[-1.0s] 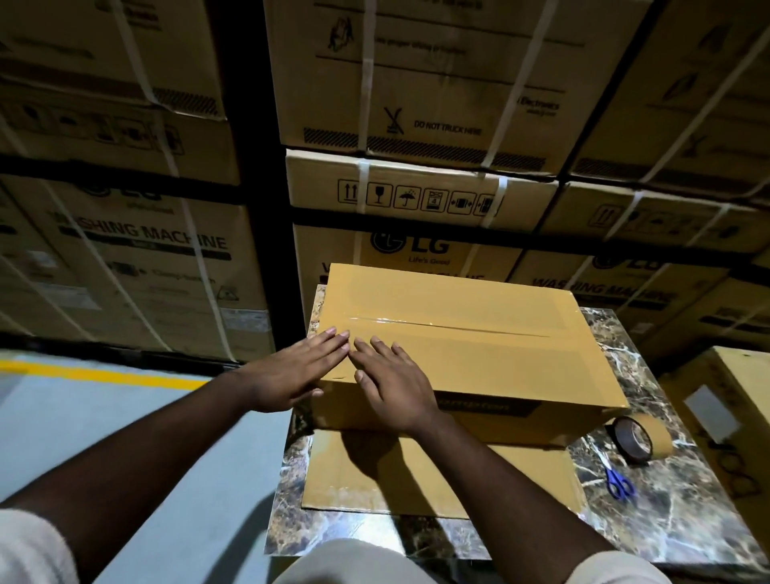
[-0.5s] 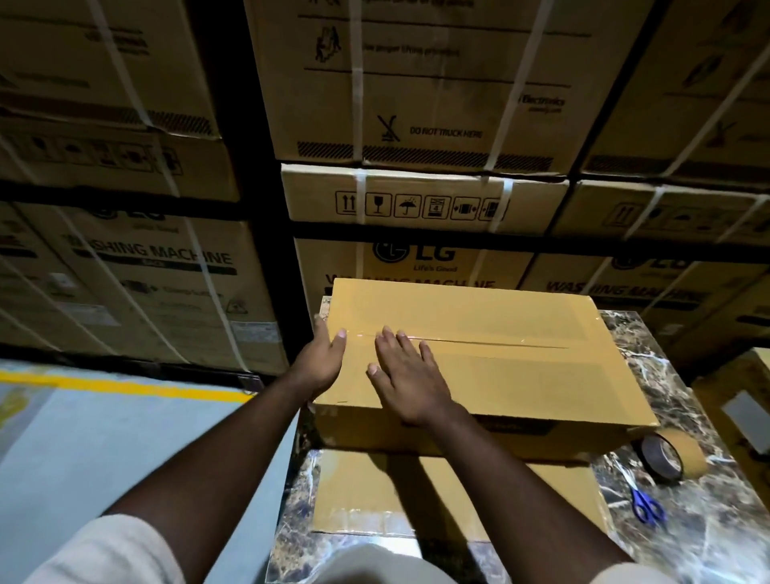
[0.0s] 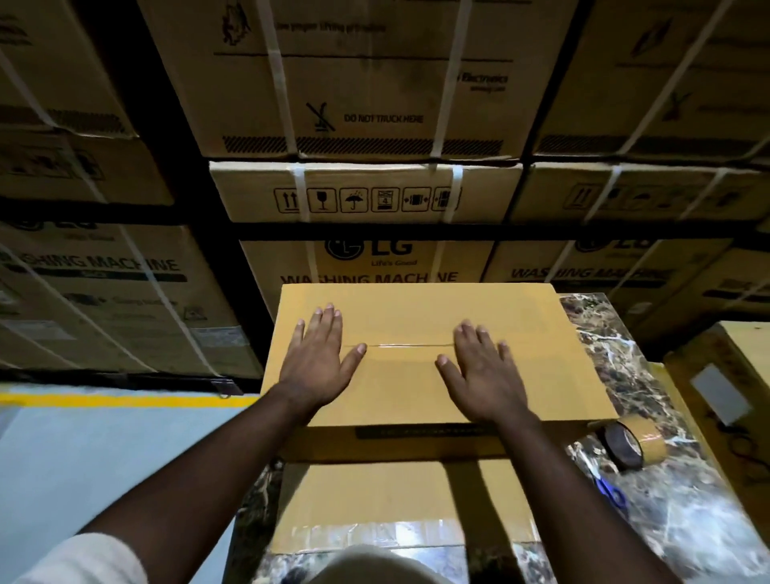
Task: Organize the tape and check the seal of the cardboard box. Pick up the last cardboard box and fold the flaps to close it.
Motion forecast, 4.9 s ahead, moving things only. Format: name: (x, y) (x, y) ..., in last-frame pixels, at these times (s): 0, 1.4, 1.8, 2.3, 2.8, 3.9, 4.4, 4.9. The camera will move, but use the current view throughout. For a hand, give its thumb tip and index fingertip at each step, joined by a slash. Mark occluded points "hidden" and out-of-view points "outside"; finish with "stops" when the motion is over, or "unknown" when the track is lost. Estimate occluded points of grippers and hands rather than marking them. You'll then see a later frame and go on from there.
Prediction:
brown Crompton cardboard box: (427, 367) (418, 349) (424, 290) (399, 337) (408, 383) (405, 375) (399, 374) (394, 395)
left hand: (359, 344)/(335, 310) (266, 227)/(260, 258) (227, 340)/(212, 317) (260, 393)/(227, 370) (196, 381)/(228, 374) (295, 345)/(275, 321) (285, 284)/(248, 272) (267, 338)/(289, 313)
right hand: (448, 351)/(469, 323) (585, 249)/(583, 262) (616, 372)/(651, 340) (534, 401)/(577, 356) (550, 394)/(597, 367) (422, 378)/(416, 365) (429, 385)/(419, 375) (432, 380)/(430, 367)

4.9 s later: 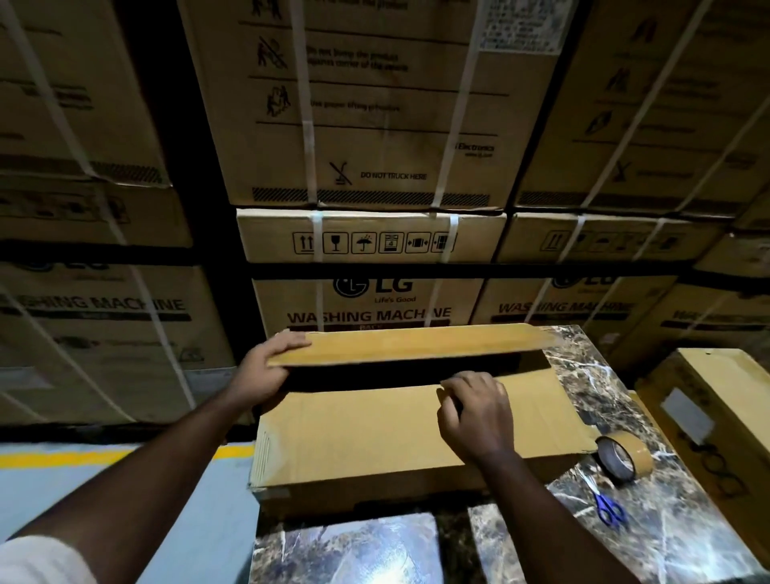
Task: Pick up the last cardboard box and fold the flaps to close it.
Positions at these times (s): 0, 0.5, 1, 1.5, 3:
brown Crompton cardboard box: (415, 415) (419, 417) (399, 412) (510, 405) outside
left hand: (292, 367)/(316, 341) (355, 386)/(334, 362) (375, 366)/(339, 344) (491, 366)/(444, 343) outside/(727, 427)
right hand: (450, 399)/(445, 388) (407, 462)/(412, 403) (462, 420)/(468, 432) (581, 423)/(587, 393) outside

